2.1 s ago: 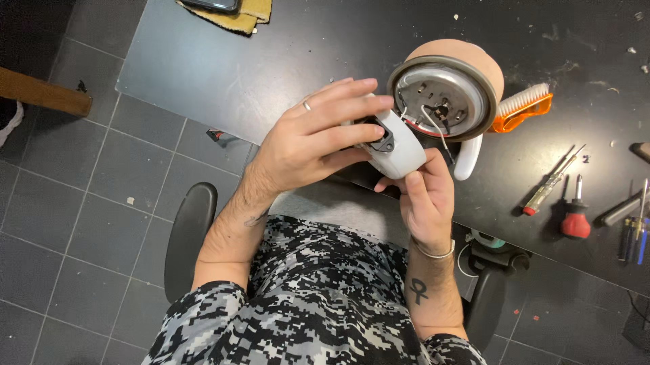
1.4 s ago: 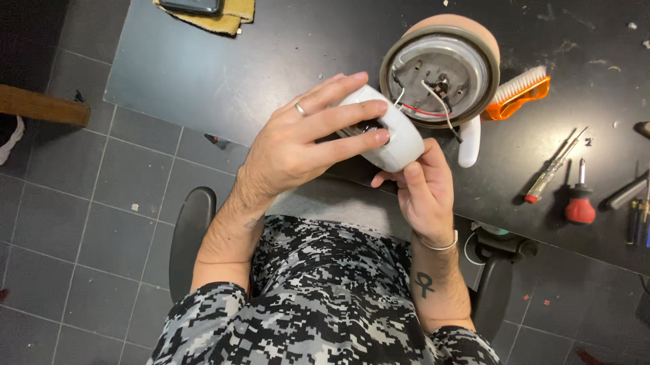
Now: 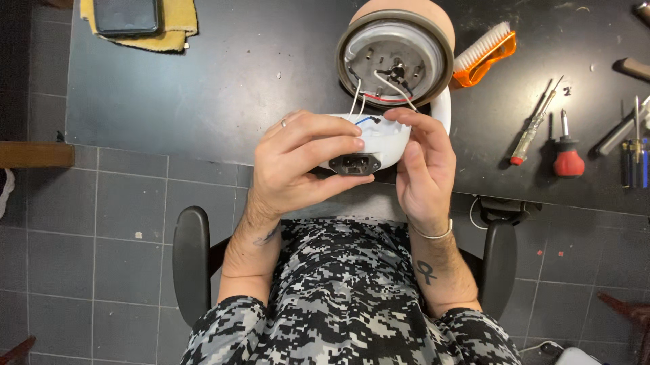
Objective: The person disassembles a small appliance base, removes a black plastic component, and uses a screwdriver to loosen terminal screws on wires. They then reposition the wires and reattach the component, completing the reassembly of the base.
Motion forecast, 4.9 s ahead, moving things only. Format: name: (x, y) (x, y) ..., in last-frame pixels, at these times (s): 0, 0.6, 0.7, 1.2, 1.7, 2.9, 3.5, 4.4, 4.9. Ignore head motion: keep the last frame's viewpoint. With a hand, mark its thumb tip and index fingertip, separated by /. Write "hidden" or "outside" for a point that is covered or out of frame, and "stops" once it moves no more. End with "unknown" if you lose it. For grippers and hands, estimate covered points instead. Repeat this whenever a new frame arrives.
white plastic kettle base cover with black socket: (361, 142) (372, 136) (365, 135) (356, 141) (358, 137) (374, 143) (374, 139) (374, 145) (373, 146)
small metal screw: (567, 92) (567, 92) (567, 92) (567, 92) (569, 86) (411, 166) (407, 163) (406, 172) (408, 171)
left hand: (374, 176)/(359, 143) (375, 175)/(362, 153) (365, 167)/(351, 148) (346, 172)/(324, 124) (337, 160)/(318, 154) (363, 182)/(351, 157) (362, 184)/(361, 162) stops
right hand: (414, 145)/(403, 122) (401, 173)/(425, 131) (414, 175)/(430, 155) (615, 119)/(603, 116) (569, 93)/(573, 97) (416, 164)/(420, 171) (413, 161)/(413, 167) (410, 166)/(413, 170) (409, 169)/(413, 176)

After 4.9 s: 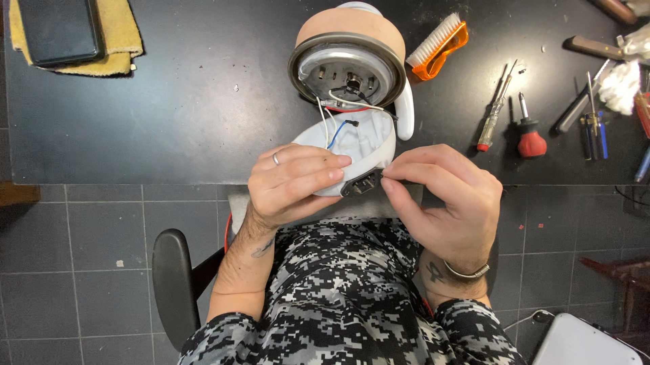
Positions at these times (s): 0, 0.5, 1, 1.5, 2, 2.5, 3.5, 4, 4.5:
white plastic kettle base cover with black socket: (346, 151) (347, 151) (347, 149) (358, 147) (369, 143) (369, 141) (374, 141) stops
stubby red and black screwdriver: (530, 136) (530, 136) (530, 136) (530, 136) (530, 136) (530, 136) (530, 136) (532, 134) (483, 182)
small metal screw: (382, 172) (382, 173) (380, 173) (395, 170) hidden hidden (410, 149) (409, 154) (412, 149)
left hand: (340, 191)/(338, 172) (342, 191)/(340, 173) (344, 191)/(342, 175) (358, 189)/(358, 175) (368, 178)/(381, 180) (375, 170)/(386, 168) (378, 172)/(388, 173) (375, 177)/(383, 178) (380, 168)/(391, 166)
right hand: (384, 169)/(388, 176) (382, 171)/(388, 178) (388, 168)/(396, 173) (397, 166)/(416, 162) (379, 193)/(415, 152) (367, 205)/(419, 158) (446, 163)/(458, 161) (515, 138)/(543, 123) (483, 188)/(473, 192)

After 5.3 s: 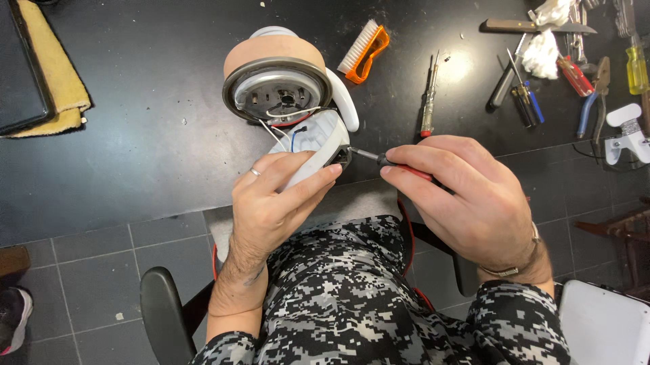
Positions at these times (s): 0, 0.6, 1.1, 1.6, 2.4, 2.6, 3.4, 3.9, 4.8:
stubby red and black screwdriver: (394, 164) (402, 152) (406, 161) (405, 159) (402, 157) (398, 159) (399, 163) (402, 163) (397, 180)
small metal screw: (349, 148) (359, 147) (357, 150) (358, 152) (359, 152) (360, 153) (364, 152) (364, 153) hidden
left hand: (328, 174)/(335, 167) (335, 174)/(350, 168) (333, 176)/(347, 170) (333, 180)/(349, 172) (334, 181)/(348, 173) (336, 181)/(352, 172) (343, 180)/(338, 157) (340, 178)/(335, 155) (357, 187)/(346, 167)
right hand: (404, 171)/(388, 169) (398, 154)/(402, 140) (383, 170)/(427, 166) (383, 173)/(409, 142) (388, 164)/(424, 150) (395, 159)/(416, 159) (384, 176)/(420, 159) (381, 173)/(432, 169) (393, 183)/(394, 164)

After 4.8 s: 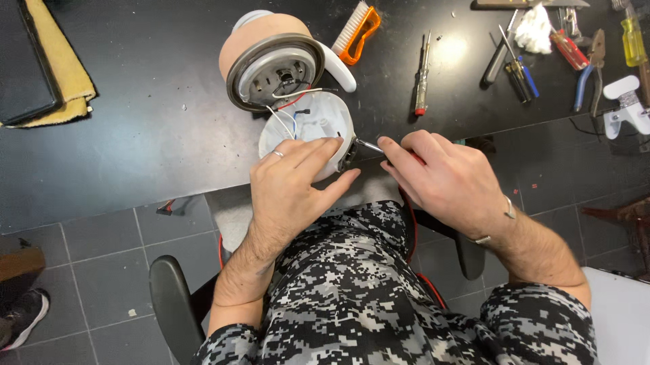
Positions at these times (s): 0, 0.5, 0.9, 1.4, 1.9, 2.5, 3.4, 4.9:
peach electric kettle body with white handle: (271, 63) (270, 63) (271, 64) (270, 63) (263, 67) (260, 72) (256, 75) (252, 76)
stubby red and black screwdriver: (390, 155) (400, 161) (403, 163) (399, 168) (398, 176) (396, 184) (403, 177) (400, 176)
left hand: (352, 163)/(339, 144) (349, 166)/(342, 140) (353, 172)/(348, 140) (355, 157)/(353, 137) (359, 158)/(357, 141) stops
right hand: (387, 159)/(387, 140) (387, 159)/(385, 148) (389, 161)/(388, 152) (403, 164)/(374, 153) (387, 174)/(372, 155) (382, 194)/(373, 168) (387, 183)/(377, 165) (383, 180)/(380, 163)

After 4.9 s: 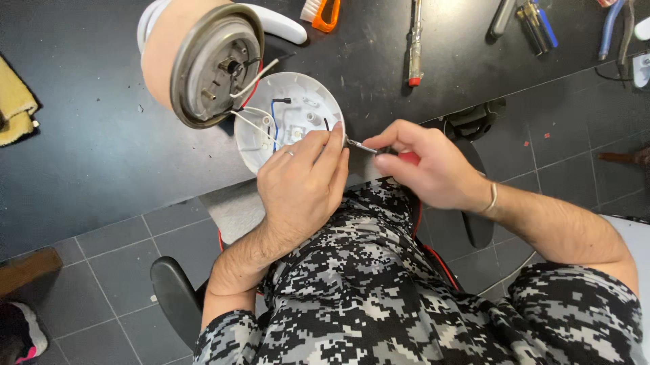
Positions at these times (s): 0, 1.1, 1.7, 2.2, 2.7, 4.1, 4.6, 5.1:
peach electric kettle body with white handle: (203, 62) (192, 64) (190, 66) (190, 66) (190, 66) (192, 73) (186, 77) (181, 76)
stubby red and black screwdriver: (394, 155) (370, 150) (386, 158) (355, 145) (353, 144) (391, 166) (376, 159) (351, 144)
right hand: (376, 161)/(371, 142) (375, 168)/(362, 151) (363, 161)/(356, 145) (375, 156)/(362, 147) (376, 162)/(368, 151) (369, 171)/(362, 150) stops

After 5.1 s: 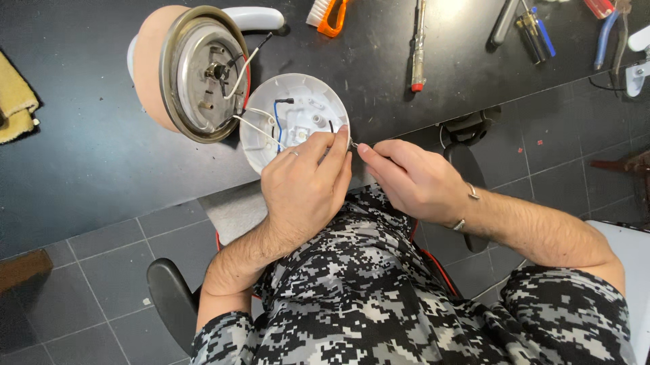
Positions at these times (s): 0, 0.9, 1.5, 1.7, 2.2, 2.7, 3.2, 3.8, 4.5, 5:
stubby red and black screwdriver: (355, 145) (354, 144) (388, 160) (388, 160) (384, 169) (397, 166) (387, 184) (363, 202) (471, 102) (460, 70)
left hand: (346, 151)/(349, 131) (345, 151)/(347, 130) (343, 152)/(344, 131) (346, 154)/(347, 134) (344, 153)/(348, 132) (352, 150)/(345, 123) (335, 177)/(326, 138) (311, 177)/(310, 163) (321, 176)/(310, 167) (329, 173)/(313, 161)
right hand: (373, 162)/(365, 151) (369, 164)/(360, 144) (369, 165)/(360, 147) (375, 163)/(360, 149) (367, 166)/(355, 147) (376, 169)/(370, 143) (368, 184)/(364, 166) (349, 205)/(344, 185) (466, 99)/(471, 74) (451, 75)/(463, 52)

